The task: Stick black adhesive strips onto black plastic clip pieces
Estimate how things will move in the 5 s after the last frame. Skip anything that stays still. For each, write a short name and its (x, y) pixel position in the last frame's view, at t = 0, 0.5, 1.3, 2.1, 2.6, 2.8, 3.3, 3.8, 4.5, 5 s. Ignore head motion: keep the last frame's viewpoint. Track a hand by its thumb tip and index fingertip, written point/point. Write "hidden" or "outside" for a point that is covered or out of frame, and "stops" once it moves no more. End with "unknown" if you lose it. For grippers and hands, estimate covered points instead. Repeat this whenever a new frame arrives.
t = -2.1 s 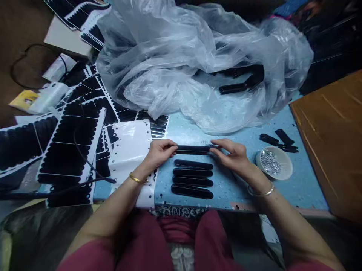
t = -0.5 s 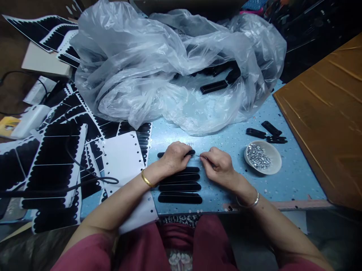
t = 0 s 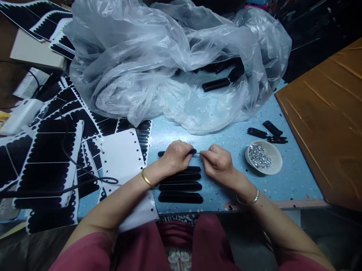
thin metal pick: (199, 154) (197, 153) (199, 155) (227, 149) stops
left hand: (190, 156)/(191, 155) (190, 155)/(191, 156) (192, 154)/(194, 154) (192, 155)/(194, 154) (175, 158)/(176, 157) (172, 157)/(175, 157) stops
right hand: (205, 154)/(201, 160) (200, 157)/(201, 162) (204, 159)/(198, 157) (197, 153)/(196, 156) (193, 151)/(197, 155) (192, 153)/(197, 156) (193, 154)/(197, 157) (194, 155)/(197, 159) stops

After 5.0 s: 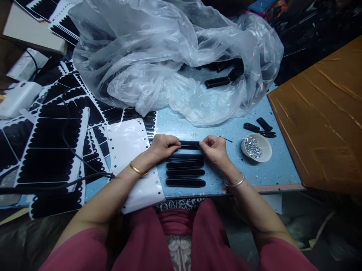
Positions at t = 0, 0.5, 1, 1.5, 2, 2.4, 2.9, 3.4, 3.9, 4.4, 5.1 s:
black plastic clip piece: (186, 147) (186, 145) (184, 144) (186, 153) (187, 163) (187, 159) (186, 159) (180, 137) (179, 131) stops
black plastic clip piece: (186, 157) (186, 157) (186, 157) (186, 157) (185, 167) (185, 165) (186, 165) (181, 144) (180, 140) stops
black plastic clip piece: (185, 164) (185, 164) (185, 164) (185, 164) (184, 175) (185, 172) (187, 169) (185, 152) (183, 147) stops
black plastic clip piece: (186, 172) (186, 172) (186, 172) (186, 172) (184, 182) (185, 179) (188, 172) (184, 159) (189, 164) stops
black plastic clip piece: (186, 182) (186, 182) (186, 182) (186, 182) (183, 184) (182, 183) (185, 176) (180, 172) stops
left hand: (178, 146)/(180, 147) (179, 146)/(180, 147) (182, 146)/(180, 140) (175, 152)/(174, 152) (172, 194)/(177, 155) (170, 187)/(175, 154) (175, 165)/(172, 165) (175, 151)/(165, 165) (171, 151)/(161, 156) (157, 137)/(168, 136) (165, 133)/(167, 130)
right hand: (201, 143)/(202, 147) (203, 140)/(206, 145) (196, 139)/(199, 146) (201, 150)/(201, 149) (197, 198)/(203, 163) (197, 188)/(201, 162) (205, 159)/(200, 165) (197, 144)/(200, 159) (194, 148)/(200, 163) (204, 137)/(196, 132) (192, 127)/(192, 130)

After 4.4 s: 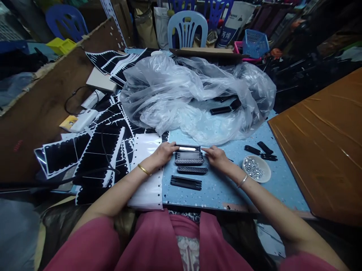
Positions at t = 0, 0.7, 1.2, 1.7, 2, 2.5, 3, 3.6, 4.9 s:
black plastic clip piece: (192, 170) (192, 170) (192, 170) (192, 170) (192, 170) (192, 170) (192, 170) (192, 172) (187, 165)
left hand: (170, 151)/(178, 151) (176, 148)/(178, 147) (178, 148)/(181, 142) (175, 159)/(171, 160) (173, 161)/(171, 160) (176, 159)/(172, 157) (178, 156)/(174, 158) (179, 176)/(177, 163) (182, 176)/(175, 157)
right hand: (208, 154)/(202, 150) (198, 146)/(198, 147) (197, 149)/(195, 143) (194, 158)/(196, 157) (195, 158)/(197, 155) (195, 153)/(196, 152) (195, 153)/(198, 157) (204, 176)/(204, 164) (209, 159)/(204, 161)

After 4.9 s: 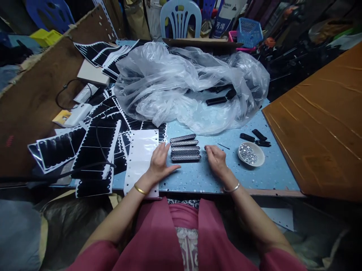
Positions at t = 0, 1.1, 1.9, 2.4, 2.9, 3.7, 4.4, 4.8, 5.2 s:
black plastic clip piece: (183, 138) (190, 152) stops
black plastic clip piece: (184, 143) (190, 157) stops
black plastic clip piece: (185, 148) (190, 162) stops
black plastic clip piece: (185, 153) (190, 167) stops
black plastic clip piece: (186, 158) (188, 175) (189, 172) stops
white backing sheet: (142, 161) (142, 161) (136, 189) (205, 209) (276, 229) hidden hidden hidden hidden
sheet of black adhesive strips: hidden hidden (151, 159) (151, 159) (151, 159) (152, 167) (151, 162) (153, 166) (153, 164)
black adhesive strip: hidden hidden hidden hidden hidden hidden (149, 192) (148, 190) (162, 190)
left hand: (180, 163)/(173, 146) (178, 155)/(176, 145) (115, 216)/(124, 207) (176, 221)/(175, 215) (141, 203)/(139, 200) (134, 205)/(138, 198) (138, 201)/(140, 195) (136, 201)/(138, 194) (134, 198)/(134, 195)
right hand: (205, 146)/(201, 148) (203, 150)/(196, 149) (141, 230)/(146, 188) unknown

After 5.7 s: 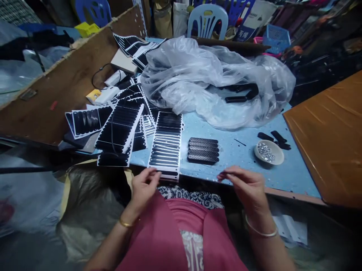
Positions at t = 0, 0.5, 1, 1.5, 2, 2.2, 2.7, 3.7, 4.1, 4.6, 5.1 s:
black plastic clip piece: (203, 159) (203, 159) (203, 159) (202, 163) (200, 164) stops
black adhesive strip: (224, 176) (199, 172) (205, 163) (206, 162) (200, 162) stops
left hand: (156, 172)/(153, 168) (194, 164)/(190, 166) (194, 163)/(189, 159) (190, 162)/(192, 157) (190, 163)/(191, 158) (190, 163)/(191, 158) (190, 163)/(191, 158) (191, 161)/(191, 158) (193, 155)/(192, 158) (195, 158)/(193, 158) (195, 158)/(193, 158)
right hand: (233, 176)/(232, 172) (213, 182)/(209, 170) (218, 169)/(214, 166) (216, 165)/(213, 163) (210, 165)/(207, 163) (208, 165)/(206, 164) (207, 166)/(206, 166) (207, 165)/(205, 167) (208, 165)/(205, 165) (208, 166)/(206, 167) (210, 166)/(206, 163)

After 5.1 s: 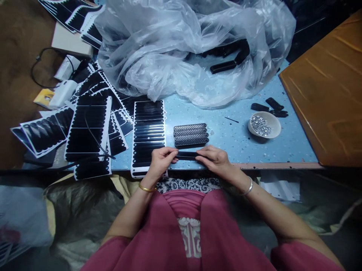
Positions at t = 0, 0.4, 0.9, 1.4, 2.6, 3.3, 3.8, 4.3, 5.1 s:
sheet of black adhesive strips: (149, 136) (149, 136) (149, 136) (149, 136) (148, 140) (146, 146) (146, 149) (142, 152) (141, 144)
left hand: (180, 151)/(179, 151) (180, 151)/(178, 151) (180, 156)/(179, 151) (180, 158)/(181, 154) (126, 166)/(125, 163) (137, 179)/(139, 175) (134, 182)/(136, 177) (125, 184)/(127, 178) (122, 177)/(125, 174)
right hand: (198, 157)/(194, 154) (205, 155)/(202, 150) (199, 156)/(207, 148) (198, 149)/(204, 152) (159, 181)/(151, 176) (164, 183)/(159, 182) (156, 177)/(160, 177) (153, 177)/(164, 183) (138, 174)/(137, 171)

